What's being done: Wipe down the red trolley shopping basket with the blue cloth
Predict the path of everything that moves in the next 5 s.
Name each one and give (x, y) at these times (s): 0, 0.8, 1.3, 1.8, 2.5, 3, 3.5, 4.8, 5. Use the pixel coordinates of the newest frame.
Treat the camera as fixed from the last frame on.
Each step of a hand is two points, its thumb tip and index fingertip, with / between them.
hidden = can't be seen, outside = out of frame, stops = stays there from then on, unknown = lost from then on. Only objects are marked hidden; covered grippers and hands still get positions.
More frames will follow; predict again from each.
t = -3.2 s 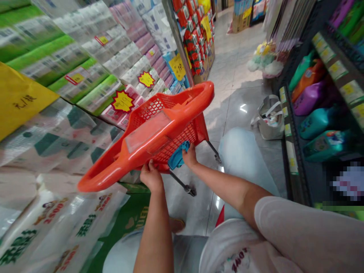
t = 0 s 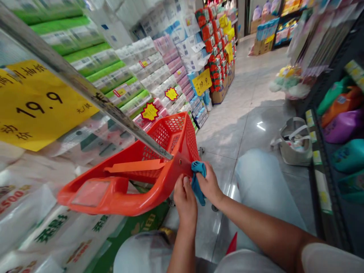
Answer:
red trolley shopping basket: (156, 161) (155, 171) (156, 177) (156, 171) (164, 170) (160, 173) (158, 171) (142, 176) (144, 170)
blue cloth: (198, 180) (198, 156) (187, 163) (176, 170) (169, 179) (151, 208) (129, 228) (195, 148) (170, 168)
left hand: (186, 179)/(188, 176) (195, 184)/(197, 184) (201, 198)/(202, 191) (193, 202)/(192, 200) (160, 213)/(162, 211) (160, 215)/(162, 212) (156, 214)/(157, 209) (149, 210)/(147, 208) (154, 178)/(156, 174)
right hand: (199, 172)/(195, 166) (191, 151)/(187, 146) (181, 166)/(185, 168) (167, 171)/(175, 172) (160, 180)/(159, 176) (146, 202)/(144, 193) (134, 227)/(121, 224) (194, 147)/(189, 141) (180, 166)/(170, 158)

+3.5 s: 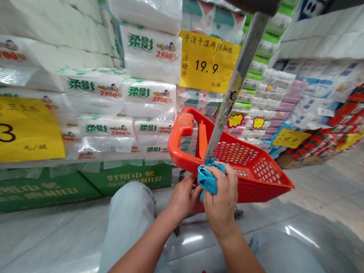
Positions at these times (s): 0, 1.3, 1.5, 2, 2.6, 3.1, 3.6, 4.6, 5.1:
red trolley shopping basket: (227, 163) (228, 156) (229, 153) (226, 153) (228, 151) (227, 150) (224, 152) (227, 152) (228, 151)
blue cloth: (208, 178) (264, 180) (234, 170) (251, 176) (257, 177) (220, 180) (217, 187) (241, 186) (253, 180)
left hand: (201, 185)/(200, 183) (213, 181)/(219, 180) (228, 165)/(228, 164) (239, 166)/(224, 165) (239, 163)/(225, 162) (239, 163)/(226, 160) (238, 162)/(225, 160) (242, 162)/(227, 161) (241, 160)/(227, 160)
right hand: (209, 181)/(208, 171) (264, 179)/(263, 170) (242, 178)/(242, 164) (251, 177)/(257, 168) (256, 181)/(268, 174) (218, 182)/(218, 173) (219, 193)/(221, 183) (251, 186)/(255, 183) (262, 180)/(267, 178)

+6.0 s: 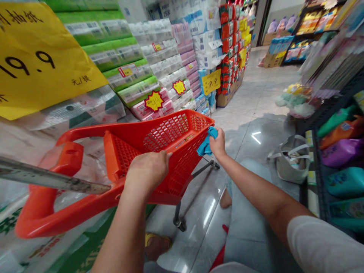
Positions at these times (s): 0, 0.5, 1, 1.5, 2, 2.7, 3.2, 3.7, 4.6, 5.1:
blue cloth: (207, 142) (209, 146) (210, 150) (197, 156) (202, 158) (181, 168) (180, 174) (180, 171) (190, 178) (162, 216)
right hand: (211, 137)/(212, 132) (212, 139)/(214, 136) (214, 139)/(216, 138) (199, 153)/(198, 147) (205, 151)/(205, 148) (187, 172)/(184, 163) (184, 176)/(175, 169) (182, 176)/(179, 165) (196, 176)/(196, 168) (174, 208)/(172, 196)

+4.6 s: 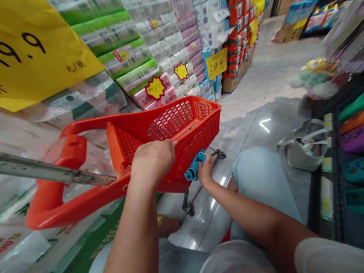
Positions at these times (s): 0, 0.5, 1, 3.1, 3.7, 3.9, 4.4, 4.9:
red trolley shopping basket: (154, 146) (157, 146) (155, 148) (183, 141) (167, 134) (167, 130) (175, 130) (178, 134)
blue cloth: (195, 165) (168, 201) (164, 202) (233, 134) (233, 146) (240, 141) (245, 147) (255, 147)
left hand: (173, 143)/(166, 150) (174, 144)/(166, 151) (173, 145)/(166, 152) (197, 149)/(187, 160) (185, 144)/(177, 154) (176, 139)/(169, 150) (228, 146)/(219, 152) (215, 171)/(212, 180)
right hand: (201, 163)/(200, 156) (179, 194)/(177, 183) (167, 207)/(162, 191) (241, 127)/(246, 121) (240, 138)/(244, 132) (248, 134)/(250, 131) (247, 134)/(247, 132) (255, 138)/(255, 137)

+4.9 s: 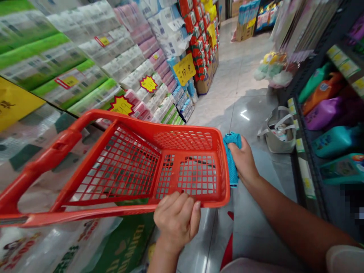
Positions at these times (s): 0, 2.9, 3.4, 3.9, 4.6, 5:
red trolley shopping basket: (145, 167) hidden hidden (152, 180) (159, 160) (155, 155)
blue cloth: (231, 155) (203, 249) (194, 207) (195, 220) (192, 204) (179, 225)
right hand: (229, 146)/(230, 145) (202, 246)/(196, 237) (194, 208)/(191, 200) (196, 224)/(193, 212) (193, 204)/(192, 192) (183, 210)/(183, 201)

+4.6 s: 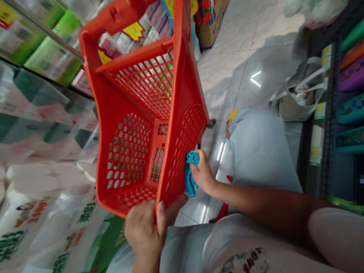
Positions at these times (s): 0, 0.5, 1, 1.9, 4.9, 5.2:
red trolley shopping basket: (151, 129) (146, 123) (137, 126) (133, 130) (121, 134) (122, 134)
blue cloth: (191, 172) (179, 188) (173, 171) (162, 134) (173, 104) (164, 123)
left hand: (159, 204)/(160, 210) (145, 194)/(146, 205) (138, 181)/(143, 180) (150, 141)/(148, 145) (144, 145)/(137, 157) (144, 145)/(139, 157)
right hand: (192, 171)/(190, 161) (182, 176)/(181, 169) unknown

